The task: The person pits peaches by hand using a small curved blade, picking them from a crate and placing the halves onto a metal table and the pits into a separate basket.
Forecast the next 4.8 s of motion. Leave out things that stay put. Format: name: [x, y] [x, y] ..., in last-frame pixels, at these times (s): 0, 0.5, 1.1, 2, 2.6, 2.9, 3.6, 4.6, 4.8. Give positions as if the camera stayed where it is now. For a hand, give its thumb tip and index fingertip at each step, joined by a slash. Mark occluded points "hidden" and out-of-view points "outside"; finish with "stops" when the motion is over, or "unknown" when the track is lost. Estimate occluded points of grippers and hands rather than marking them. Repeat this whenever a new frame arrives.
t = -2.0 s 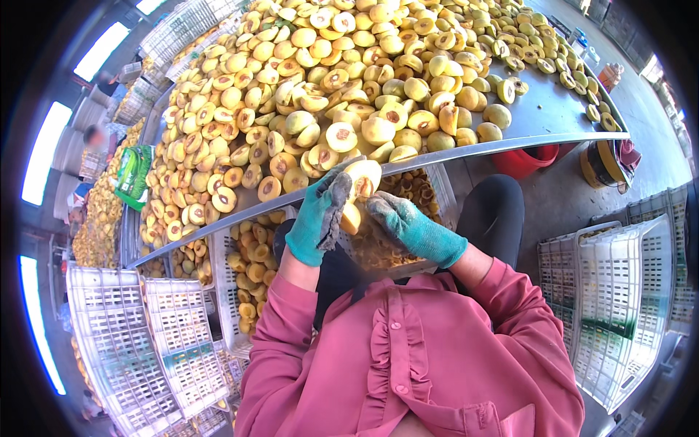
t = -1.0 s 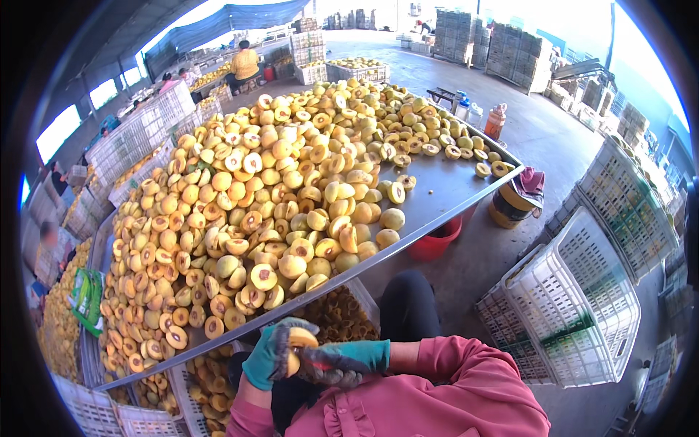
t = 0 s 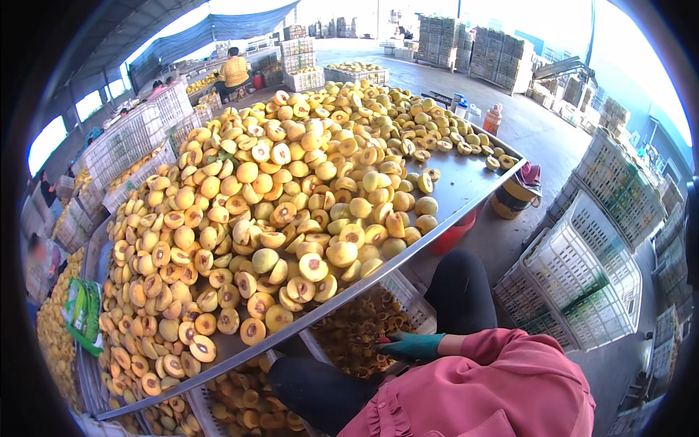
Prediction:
red-handled pitting knife: [383, 340] [358, 322] [377, 333] [352, 313] [352, 326] [360, 333] [373, 352] [386, 359] [381, 362]
yellow peach half: hidden hidden [258, 297] [316, 301] [329, 320] [340, 329] [349, 319] [368, 326] [360, 340]
left hand: [234, 413]/[231, 413] [229, 429]/[223, 424] [263, 296]/[254, 289] [311, 323]/[318, 314] [296, 318]/[327, 302] [312, 316]/[339, 308] [329, 318]/[343, 306] [343, 316]/[370, 315] [326, 319]/[360, 325]
right hand: [377, 349]/[379, 348] [354, 323]/[356, 331] [382, 343]/[373, 343] [357, 329]/[347, 329] [357, 336]/[350, 339] [367, 343]/[359, 334] [368, 352]/[355, 359] [382, 343]/[380, 369] [379, 356]/[378, 371]

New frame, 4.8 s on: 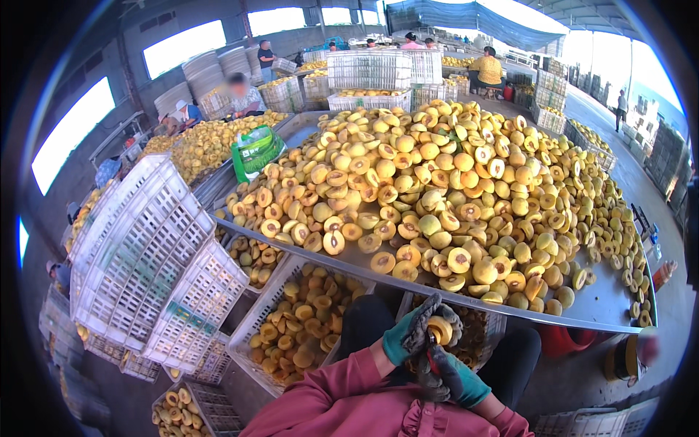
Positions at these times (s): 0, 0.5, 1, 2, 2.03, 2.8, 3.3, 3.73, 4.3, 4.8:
red-handled pitting knife: [431, 357] [433, 347] [434, 345] [446, 314] [446, 314] [436, 347] [449, 337] [455, 347] [442, 339] [444, 347]
yellow peach half: [382, 262] [389, 255] [393, 268] [446, 299] [445, 300] [440, 317] [377, 290] hidden hidden hidden
yellow peach half: [405, 272] [405, 272] hidden hidden hidden hidden [374, 317] hidden hidden hidden
yellow peach half: [408, 256] [408, 256] [408, 256] [408, 256] [408, 256] [408, 256] [408, 256] [408, 256] [408, 256] [426, 251]
left hand: [435, 296]/[449, 320] [397, 264]/[396, 243] [393, 271]/[392, 259] [441, 303]/[439, 293] [442, 304]/[440, 294] [437, 307]/[444, 308] [376, 290]/[380, 280] [296, 334]/[282, 321] [345, 274]/[341, 261] [409, 249]/[411, 238]
right hand: [436, 351]/[423, 361] [435, 344]/[429, 358] [435, 351]/[428, 355] [442, 323]/[431, 320] [443, 324]/[432, 321] [449, 330]/[443, 366] [447, 343]/[441, 355] [451, 350]/[446, 358] [440, 350]/[437, 355] [440, 366]/[443, 340]

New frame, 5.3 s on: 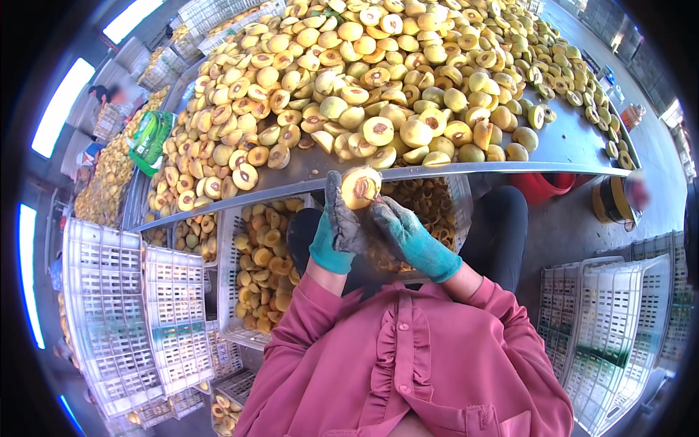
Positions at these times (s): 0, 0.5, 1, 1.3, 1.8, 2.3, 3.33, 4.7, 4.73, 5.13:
red-handled pitting knife: [377, 198] [376, 208] [380, 209] [374, 214] [379, 245] [392, 232] [381, 226] [386, 237] [385, 237] [394, 240]
yellow peach half: [360, 187] [363, 193] [365, 197] [367, 196] [364, 203] hidden hidden hidden hidden hidden
yellow peach half: [322, 141] [322, 141] [322, 141] [322, 141] [322, 141] [319, 148] [349, 234] [369, 252] [369, 252] [377, 252]
yellow peach half: hidden hidden hidden hidden hidden hidden [364, 198] [379, 216] [380, 217] [395, 214]
left hand: [328, 176]/[365, 172] [335, 175]/[370, 163] [342, 180]/[374, 173] [332, 181]/[374, 172] [334, 163]/[357, 186] [323, 153]/[315, 138] [362, 220]/[359, 182] [360, 198]/[381, 198] [365, 200]/[383, 199] [391, 209]/[401, 204]
right hand: [375, 214]/[364, 211] [375, 222]/[369, 225] [387, 223]/[383, 228] [378, 237]/[368, 234] [382, 230]/[386, 265] [396, 228]/[386, 246] [380, 223]/[368, 226] [387, 243]/[383, 263] [388, 245]/[384, 264] [397, 237]/[394, 257]

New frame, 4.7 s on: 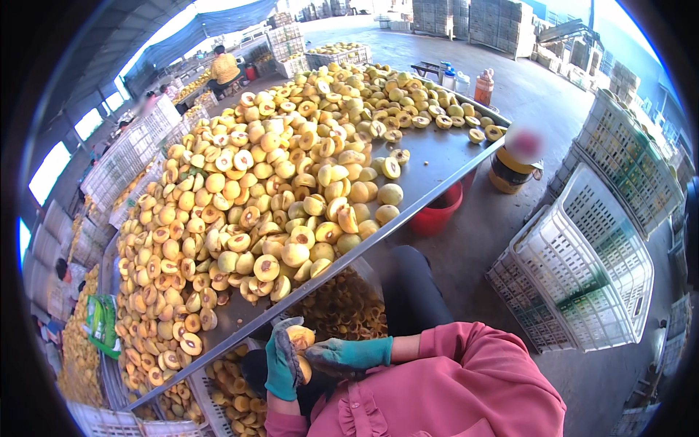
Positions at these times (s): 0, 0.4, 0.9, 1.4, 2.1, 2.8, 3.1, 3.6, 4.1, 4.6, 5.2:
red-handled pitting knife: [307, 352] [313, 351] [322, 369] [318, 364] [321, 360] [326, 343] [327, 330] [343, 335] [340, 325] [336, 313] [329, 319]
yellow peach half: [303, 368] [301, 368] [287, 383] hidden hidden [257, 385] hidden hidden hidden hidden hidden
yellow peach half: [299, 336] [305, 331] [306, 348] [301, 336] [302, 330] [252, 356] hidden hidden hidden hidden hidden
yellow peach half: hidden hidden hidden hidden hidden hidden hidden [188, 296] [297, 313] [328, 328] [321, 333]
left hand: [279, 331]/[296, 321] [299, 330]/[307, 320] [287, 334]/[317, 336] [295, 332]/[304, 320] [284, 324]/[302, 316] [235, 350]/[249, 341] [195, 345]/[195, 341] [195, 297]/[184, 287] [306, 337]/[288, 308] [175, 299]/[169, 293] [148, 316]/[147, 303]
right hand: [310, 357]/[320, 371] [312, 349]/[323, 363] [315, 358]/[336, 378] [315, 349]/[330, 376] [313, 346]/[332, 371] [327, 346]/[336, 353] [327, 338]/[336, 342] [346, 344]/[340, 331] [312, 324]/[306, 332] [338, 326]/[341, 331] [333, 334]/[335, 333]

